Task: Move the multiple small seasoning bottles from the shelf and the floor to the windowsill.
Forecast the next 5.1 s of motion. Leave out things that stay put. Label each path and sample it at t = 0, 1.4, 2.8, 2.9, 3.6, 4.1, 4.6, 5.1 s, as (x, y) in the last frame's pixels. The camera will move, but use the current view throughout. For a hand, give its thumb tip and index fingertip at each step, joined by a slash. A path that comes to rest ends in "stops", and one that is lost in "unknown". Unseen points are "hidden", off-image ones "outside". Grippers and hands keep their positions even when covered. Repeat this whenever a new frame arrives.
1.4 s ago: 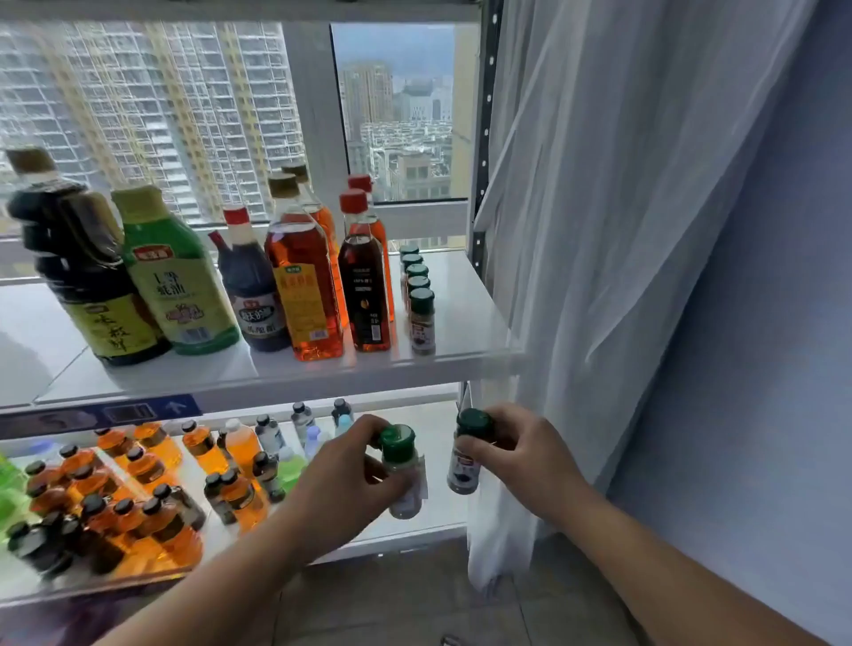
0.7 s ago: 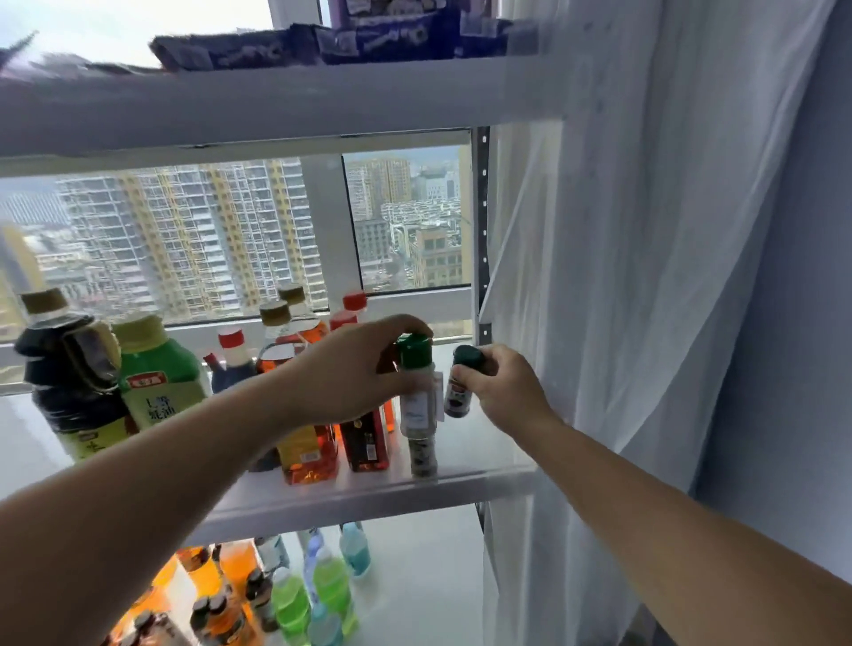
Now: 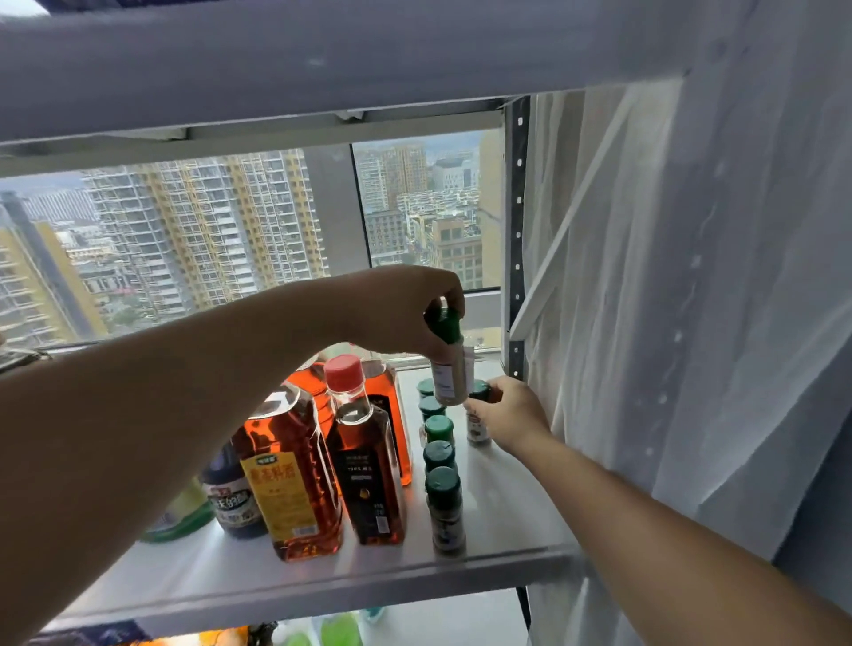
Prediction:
seasoning bottle with bright green cap: (449, 357) (466, 411) (470, 428) (469, 435) stops
seasoning bottle with dark green cap: (478, 413) hidden hidden hidden (459, 403) stops
left hand: (455, 353)/(458, 315) (471, 395)/(466, 376) (480, 408)/(468, 381) (495, 404)/(491, 376) outside outside outside outside
right hand: (466, 401)/(477, 400) (542, 445)/(525, 414) (511, 488)/(514, 453) (512, 497)/(512, 463) outside outside outside outside

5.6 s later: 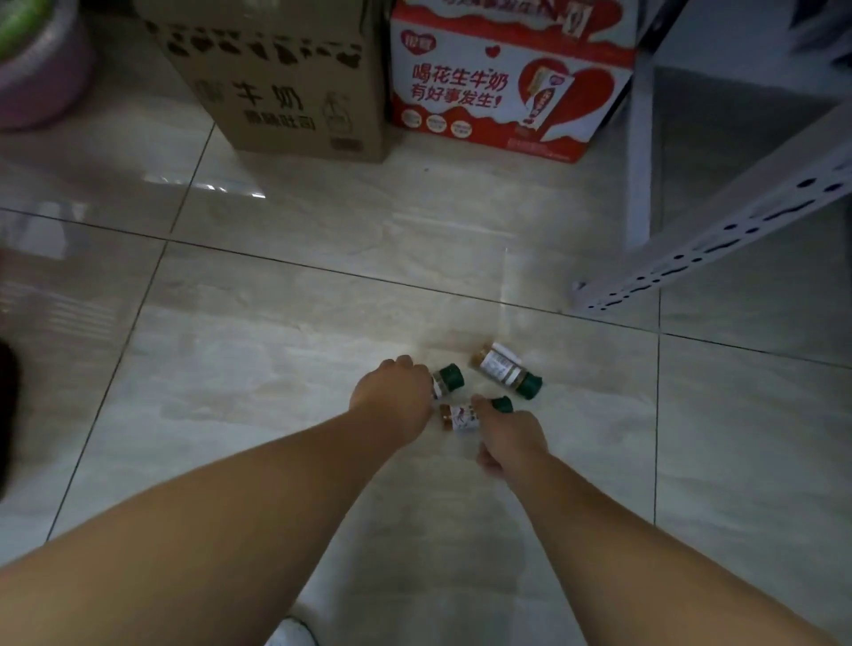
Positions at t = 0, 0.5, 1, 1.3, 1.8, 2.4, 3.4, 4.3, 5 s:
green-capped seasoning bottle with white label: (442, 382) (432, 396) hidden hidden hidden hidden hidden hidden hidden
green-capped bottle of reddish seasoning: (473, 414) (496, 410) hidden hidden hidden hidden hidden hidden hidden
left hand: (424, 399)/(416, 380) (430, 412)/(407, 401) unknown
right hand: (474, 395)/(481, 428) (485, 411)/(496, 437) unknown

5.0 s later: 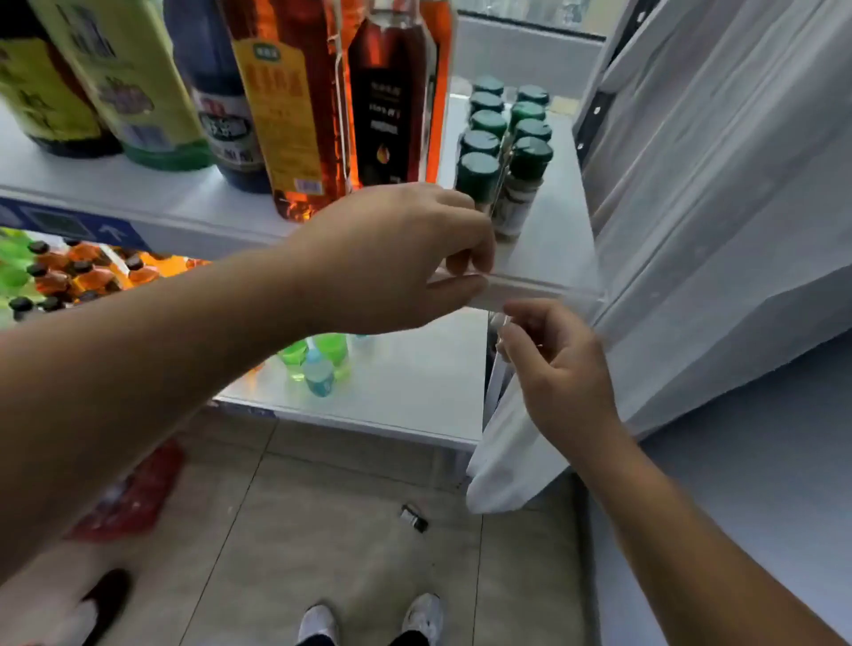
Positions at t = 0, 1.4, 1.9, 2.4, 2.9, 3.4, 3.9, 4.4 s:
green-capped bottle of tan seasoning: (414, 518) (414, 518) (414, 518) (405, 521) (363, 505) (321, 497) (343, 433) (519, 298)
left hand: (487, 270)/(485, 264) (332, 561)/(328, 556) (352, 554)/(349, 550) (351, 558)/(349, 555) (339, 551)/(338, 545) (300, 541)/(296, 520) (297, 500)/(294, 466) (389, 438)/(391, 395)
right hand: (510, 324)/(503, 309) (403, 543)/(413, 540) (405, 526)/(405, 533) (391, 519)/(397, 529) (355, 518)/(359, 511) (308, 515)/(316, 498) (323, 461)/(334, 440) (494, 323)/(513, 313)

